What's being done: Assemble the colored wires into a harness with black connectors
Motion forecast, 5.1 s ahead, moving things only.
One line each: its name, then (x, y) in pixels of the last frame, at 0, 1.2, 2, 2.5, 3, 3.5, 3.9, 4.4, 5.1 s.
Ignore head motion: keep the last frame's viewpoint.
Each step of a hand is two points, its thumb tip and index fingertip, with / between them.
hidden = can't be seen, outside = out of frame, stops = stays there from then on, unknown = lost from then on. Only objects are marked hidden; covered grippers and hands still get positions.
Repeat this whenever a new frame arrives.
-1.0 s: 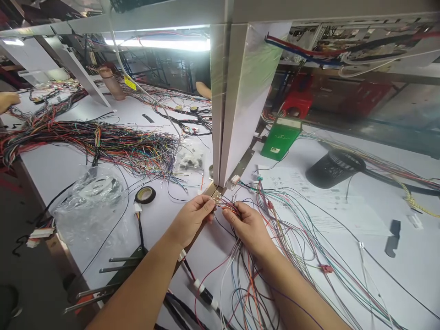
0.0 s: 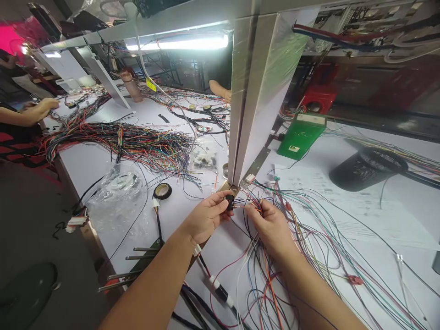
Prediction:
small black connector: (230, 202) (233, 205) (229, 211) (229, 213) (230, 208) stops
left hand: (230, 203)/(233, 194) (234, 207)/(235, 198) (230, 207)/(232, 208) (233, 202)/(235, 208) (237, 208)/(238, 213) (233, 206)/(231, 195) (231, 204)/(234, 195) (234, 206)/(236, 198) (235, 206)/(234, 199)
right hand: (247, 206)/(251, 214) (243, 209)/(252, 219) (247, 205)/(248, 214) (244, 208)/(245, 213) (245, 208)/(245, 210) (245, 207)/(249, 213) (244, 209)/(246, 215) (242, 210)/(241, 214) (242, 208)/(242, 215)

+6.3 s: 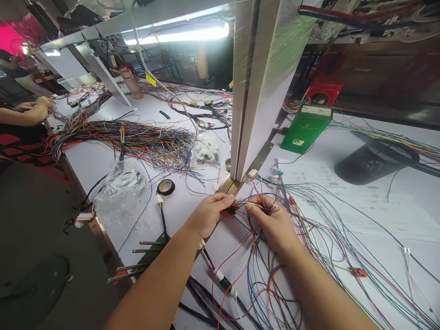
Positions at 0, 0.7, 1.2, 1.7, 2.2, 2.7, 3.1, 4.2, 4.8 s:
small black connector: (230, 207) (229, 194) (233, 197) (234, 198) (235, 198) (234, 198) (225, 193) (230, 198) (231, 196)
left hand: (235, 197)/(236, 205) (233, 200)/(232, 185) (236, 205)/(235, 191) (238, 206)/(235, 193) (239, 207)/(235, 193) (239, 206)/(235, 192) (231, 200)/(228, 189) (234, 206)/(235, 194) (233, 203)/(235, 190)
right hand: (246, 205)/(248, 206) (248, 209)/(247, 211) (248, 203)/(248, 206) (247, 201)/(251, 208) (250, 200)/(255, 209) (243, 203)/(247, 213) (250, 200)/(246, 199) (261, 198)/(259, 200) (253, 202)/(252, 205)

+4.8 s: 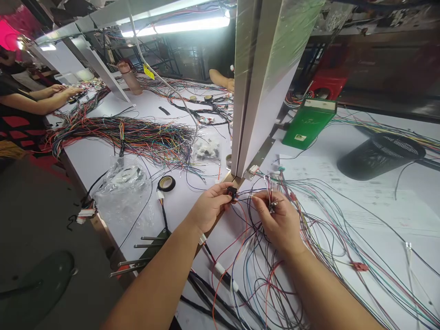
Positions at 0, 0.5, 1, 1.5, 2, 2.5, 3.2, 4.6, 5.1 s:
small black connector: (232, 192) (234, 193) (235, 194) (237, 196) (230, 199) (233, 200) (236, 198) (229, 196) (233, 202)
left hand: (233, 199)/(236, 186) (234, 199)/(238, 187) (234, 199)/(237, 188) (236, 201)/(240, 188) (233, 194)/(237, 192) (236, 193)/(238, 192) (237, 196)/(239, 190) (230, 191)/(232, 189) (237, 195)/(240, 198)
right hand: (254, 198)/(253, 200) (250, 198)/(251, 201) (253, 200)/(251, 201) (248, 201)/(247, 203) (244, 203)/(238, 202) (247, 200)/(247, 204) (249, 201)/(249, 205) (252, 199)/(243, 199) (242, 206)/(238, 208)

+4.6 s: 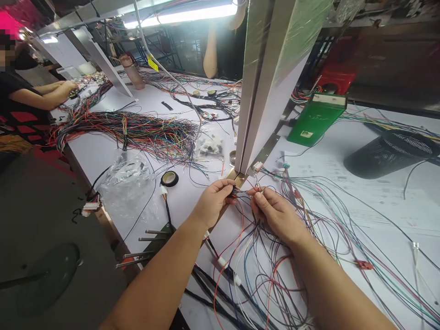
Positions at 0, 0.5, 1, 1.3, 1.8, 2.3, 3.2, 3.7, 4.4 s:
bundle of colored wires: (261, 244) (259, 249) (262, 248) (260, 253) (263, 252) stops
left hand: (234, 187)/(236, 185) (241, 191)/(243, 194) (240, 190)/(243, 192) (236, 189)/(238, 181) (233, 190)/(239, 185) (239, 192)/(242, 185) (240, 189)/(238, 189) (238, 186)/(241, 188) (240, 193)/(241, 182)
right hand: (256, 196)/(247, 196) (245, 203)/(241, 204) (251, 197)/(251, 200) (247, 211)/(247, 212) (251, 202)/(249, 200) (250, 202)/(249, 203) (254, 196)/(248, 199) (253, 199)/(247, 203) (255, 197)/(257, 203)

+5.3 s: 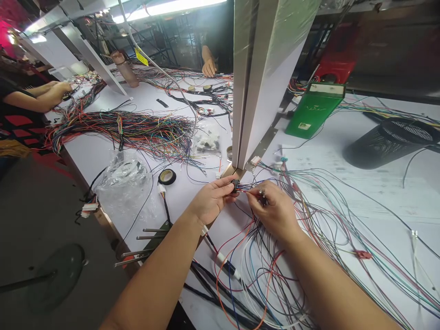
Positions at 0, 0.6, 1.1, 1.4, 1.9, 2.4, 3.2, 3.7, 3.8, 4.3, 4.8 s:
left hand: (234, 187)/(237, 179) (234, 188)/(238, 180) (237, 190)/(238, 182) (237, 190)/(238, 182) (238, 190)/(238, 183) (244, 195)/(247, 195) (231, 183)/(231, 170) (233, 183)/(231, 171) (234, 183)/(232, 173) (235, 184)/(235, 175) (238, 187)/(238, 178)
right hand: (250, 194)/(250, 197) (249, 196)/(247, 199) (247, 196)/(247, 199) (246, 199)/(247, 202) (244, 198)/(245, 201) (252, 191)/(245, 183) (250, 192)/(250, 194) stops

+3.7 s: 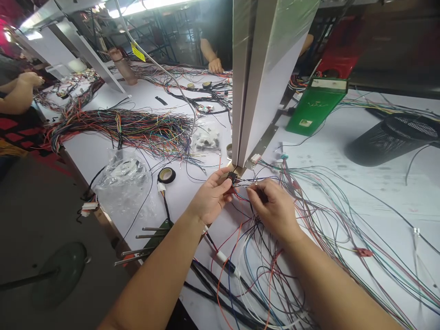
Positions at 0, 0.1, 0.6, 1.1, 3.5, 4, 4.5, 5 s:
bundle of colored wires: (260, 240) (260, 240) (259, 241) (259, 242) (254, 217) (259, 225) (264, 235) (257, 227)
left hand: (233, 181)/(231, 170) (233, 181)/(232, 171) (235, 183)/(235, 173) (238, 185)/(238, 176) unknown
right hand: (251, 191)/(251, 193) (250, 191)/(250, 194) (248, 190)/(248, 191) (247, 191)/(248, 193) (235, 190)/(236, 183) (234, 189)/(234, 182) (244, 184)/(242, 183) (247, 187)/(247, 190)

